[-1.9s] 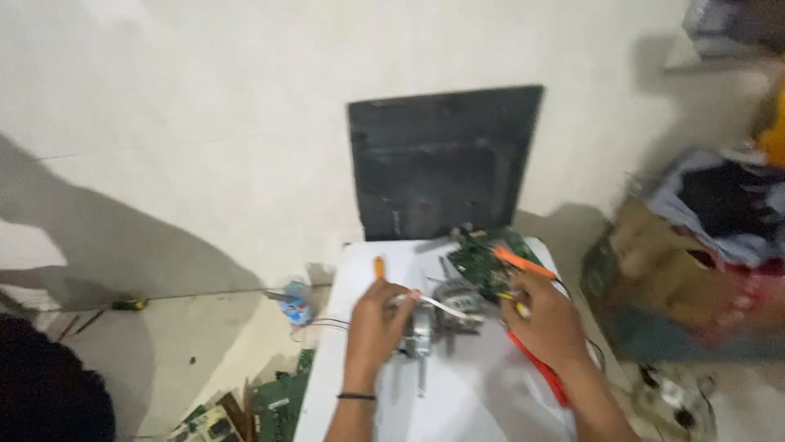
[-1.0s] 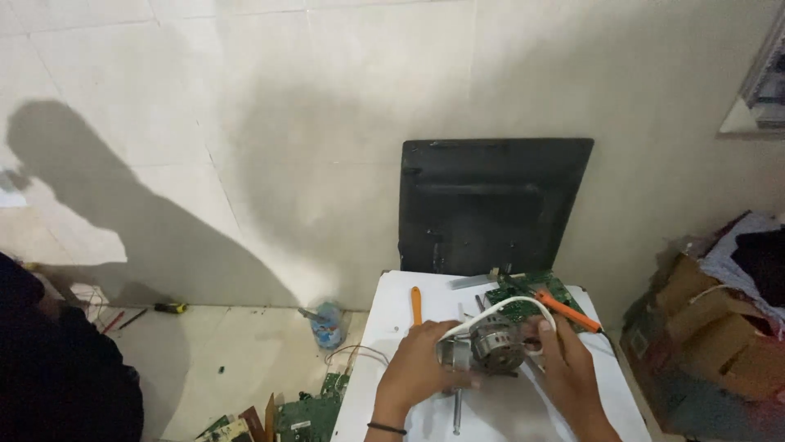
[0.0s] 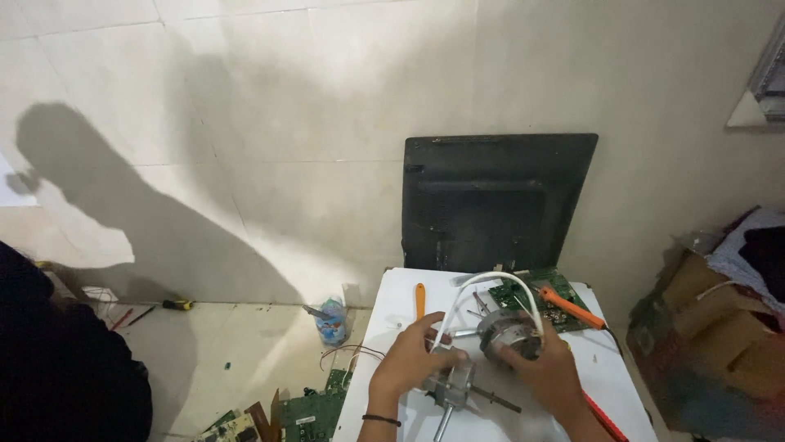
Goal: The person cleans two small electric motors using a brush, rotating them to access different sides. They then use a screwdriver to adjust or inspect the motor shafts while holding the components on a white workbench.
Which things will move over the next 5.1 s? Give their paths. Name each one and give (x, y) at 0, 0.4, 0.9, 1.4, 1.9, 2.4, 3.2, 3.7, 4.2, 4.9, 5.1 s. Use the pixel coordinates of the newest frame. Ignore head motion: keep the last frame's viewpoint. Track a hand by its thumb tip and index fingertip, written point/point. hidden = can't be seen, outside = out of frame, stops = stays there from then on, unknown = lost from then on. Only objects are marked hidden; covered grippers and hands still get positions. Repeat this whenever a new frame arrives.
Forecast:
grey electric motor with white cable: (508, 335) (520, 319) (445, 308) (403, 307) (410, 304) (410, 305) (456, 324) (448, 322) (404, 303) (396, 307) (397, 306)
black and yellow screwdriver: (550, 341) (550, 341) (550, 341) (528, 337) (525, 323) (485, 356) (518, 349) (581, 317) (568, 330) (528, 340) (516, 343)
left hand: (464, 360)/(441, 318) (471, 329)/(477, 343) (431, 322)/(426, 287) (377, 307)/(396, 301) (381, 305)/(405, 295) (378, 310)/(401, 295) (469, 344)/(444, 296) (469, 338)/(438, 290) (382, 303)/(397, 303) (392, 301)/(387, 290) (399, 300)/(384, 290)
right hand: (499, 352)/(521, 318) (527, 335)/(545, 308) (463, 389)/(469, 330) (534, 352)/(548, 326) (537, 340)/(530, 329) (493, 361)/(472, 349) (495, 348)/(495, 337) (565, 321)/(549, 321) (551, 319)/(543, 345) (501, 362)/(499, 333) (508, 357)/(503, 326)

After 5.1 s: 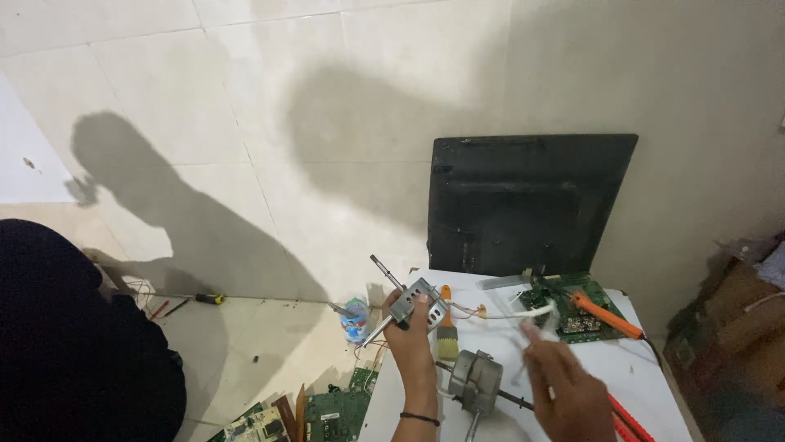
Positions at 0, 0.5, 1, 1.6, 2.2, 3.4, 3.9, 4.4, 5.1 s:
grey electric motor with white cable: (418, 306) (426, 309) (426, 308) (429, 311) (428, 311) (439, 311) (432, 313) (429, 328) (464, 346)
black and yellow screwdriver: (538, 351) (508, 357) (500, 367) (491, 360) (505, 367) (510, 362) (513, 367) (520, 351) (540, 352)
left hand: (420, 300)/(406, 290) (421, 302)/(422, 292) (419, 300)/(425, 298) (431, 307)/(423, 293) (433, 306)/(417, 293) (420, 309)/(423, 289) (401, 308)/(417, 288) (394, 316)/(422, 293) (432, 319)/(464, 304)
right hand: (530, 364)/(526, 332) (510, 370)/(497, 338) (502, 372)/(483, 351) (501, 373)/(482, 353) (510, 372)/(490, 362) (515, 364)/(497, 348) (512, 377)/(496, 360) (527, 359)/(507, 349) (523, 349)/(510, 357)

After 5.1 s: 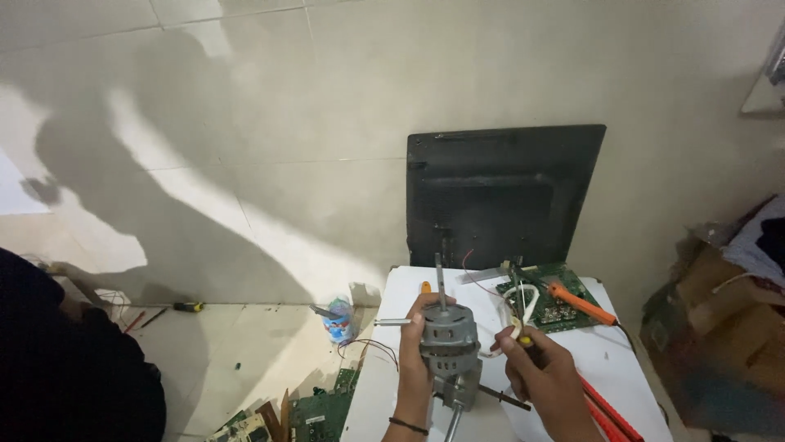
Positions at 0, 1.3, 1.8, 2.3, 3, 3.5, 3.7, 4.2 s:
grey electric motor with white cable: (449, 341) (499, 336) hidden hidden (481, 342) (445, 318) (437, 315) (436, 312)
black and yellow screwdriver: (525, 341) (531, 363) hidden hidden (524, 370) (535, 350) (522, 355) (520, 349)
left hand: (416, 316)/(447, 299) (473, 362)/(471, 318) (466, 380)/(451, 320) (463, 384)/(450, 304) (507, 371)/(478, 307) (433, 312)/(437, 290) (419, 304)/(429, 297) (407, 304)/(426, 298)
right hand: (508, 340)/(496, 349) (519, 374)/(526, 311) unknown

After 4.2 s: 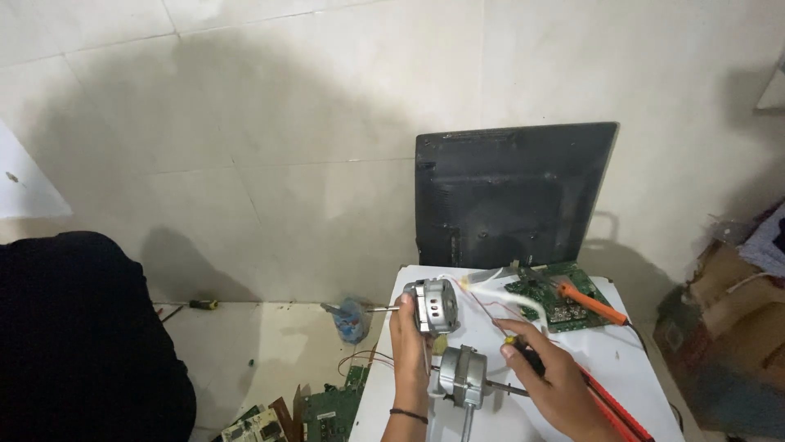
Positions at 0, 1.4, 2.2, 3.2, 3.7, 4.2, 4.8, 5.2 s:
grey electric motor with white cable: (433, 306) (409, 302) (405, 300) (443, 286) (447, 294) (448, 296) (452, 305) (453, 307)
black and yellow screwdriver: (513, 343) (505, 354) hidden (518, 361) stops
paintbrush with orange handle: (439, 344) (439, 344) (439, 344) (551, 295) (509, 337) (536, 311) (558, 296) (555, 306)
left hand: (405, 298)/(424, 292) (404, 299)/(390, 290) (396, 301)/(384, 293) (436, 280)/(423, 268) (446, 297)/(428, 273) (469, 327)/(433, 275) (474, 325)/(446, 280) (477, 329)/(450, 285)
right hand: (509, 352)/(497, 326) (507, 364)/(501, 352) (458, 314)/(445, 302) (541, 308)/(539, 296) (496, 343)/(491, 331) (542, 314)/(536, 298) (546, 303)/(545, 290) (550, 307)/(543, 297)

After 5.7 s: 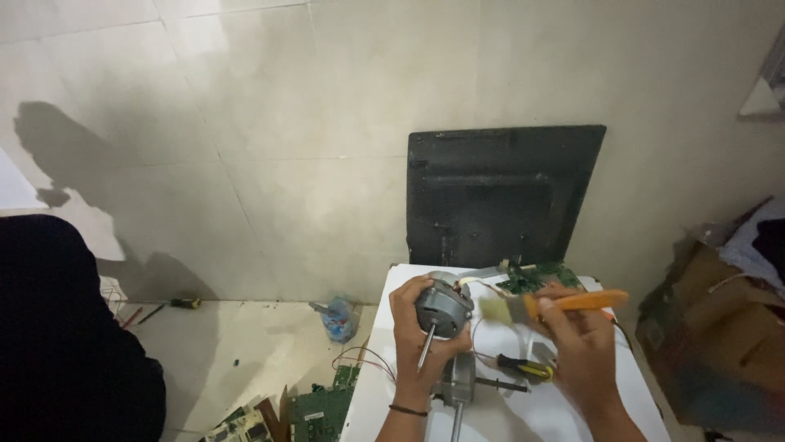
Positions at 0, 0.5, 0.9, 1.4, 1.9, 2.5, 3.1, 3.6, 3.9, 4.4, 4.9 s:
grey electric motor with white cable: (443, 308) (441, 305) (439, 305) (431, 300) (427, 300) (423, 299) (450, 308) (460, 311) stops
paintbrush with orange handle: (552, 304) (535, 313) (543, 305) (531, 316) (538, 309) (551, 308) (561, 306) (518, 321) (504, 326) (547, 317) (546, 330)
left hand: (468, 331)/(435, 283) (465, 327)/(431, 280) (461, 326)/(428, 279) (448, 316)/(421, 277) (445, 316)/(415, 276) (442, 313)/(411, 275) (476, 331)/(444, 280) (483, 335)/(457, 286) (485, 339)/(460, 288) (477, 330)/(452, 286) (479, 336)/(460, 289)
right hand: (547, 307)/(537, 298) (533, 310)/(527, 303) (532, 313)/(524, 302) (528, 315)/(519, 308) (559, 302)/(537, 302) (568, 300)/(552, 286) (538, 314)/(531, 305) (498, 334)/(490, 337) (495, 346)/(482, 344) (529, 311)/(509, 310) (529, 320)/(520, 315)

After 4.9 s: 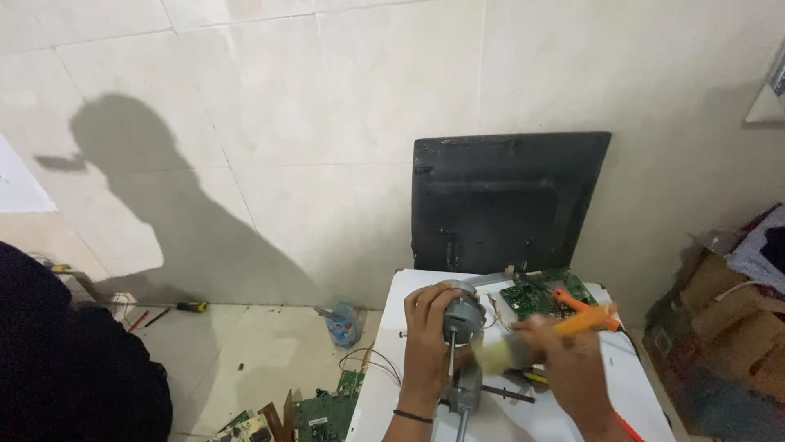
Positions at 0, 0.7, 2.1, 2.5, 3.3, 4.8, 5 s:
grey electric motor with white cable: (462, 314) (461, 316) (439, 308) (438, 309) (438, 308) (436, 321) (440, 325)
grey electric motor with dark shaft: (465, 387) (465, 387) (465, 387) (465, 387) (465, 387) (468, 380) (519, 351)
paintbrush with orange handle: (548, 335) (550, 325) (514, 347) (516, 351) (507, 351) (480, 350) (550, 318)
left hand: (481, 341)/(463, 294) (483, 343)/(461, 294) (443, 311)/(429, 282) (441, 311)/(430, 284) (439, 307)/(427, 284) (454, 321)/(428, 297) (460, 323)/(434, 299)
right hand: (531, 325)/(522, 320) (540, 313)/(527, 314) (487, 351)/(482, 342) (493, 349)/(489, 339) (484, 352)/(479, 339) (488, 416)/(487, 352) (524, 392)/(526, 307)

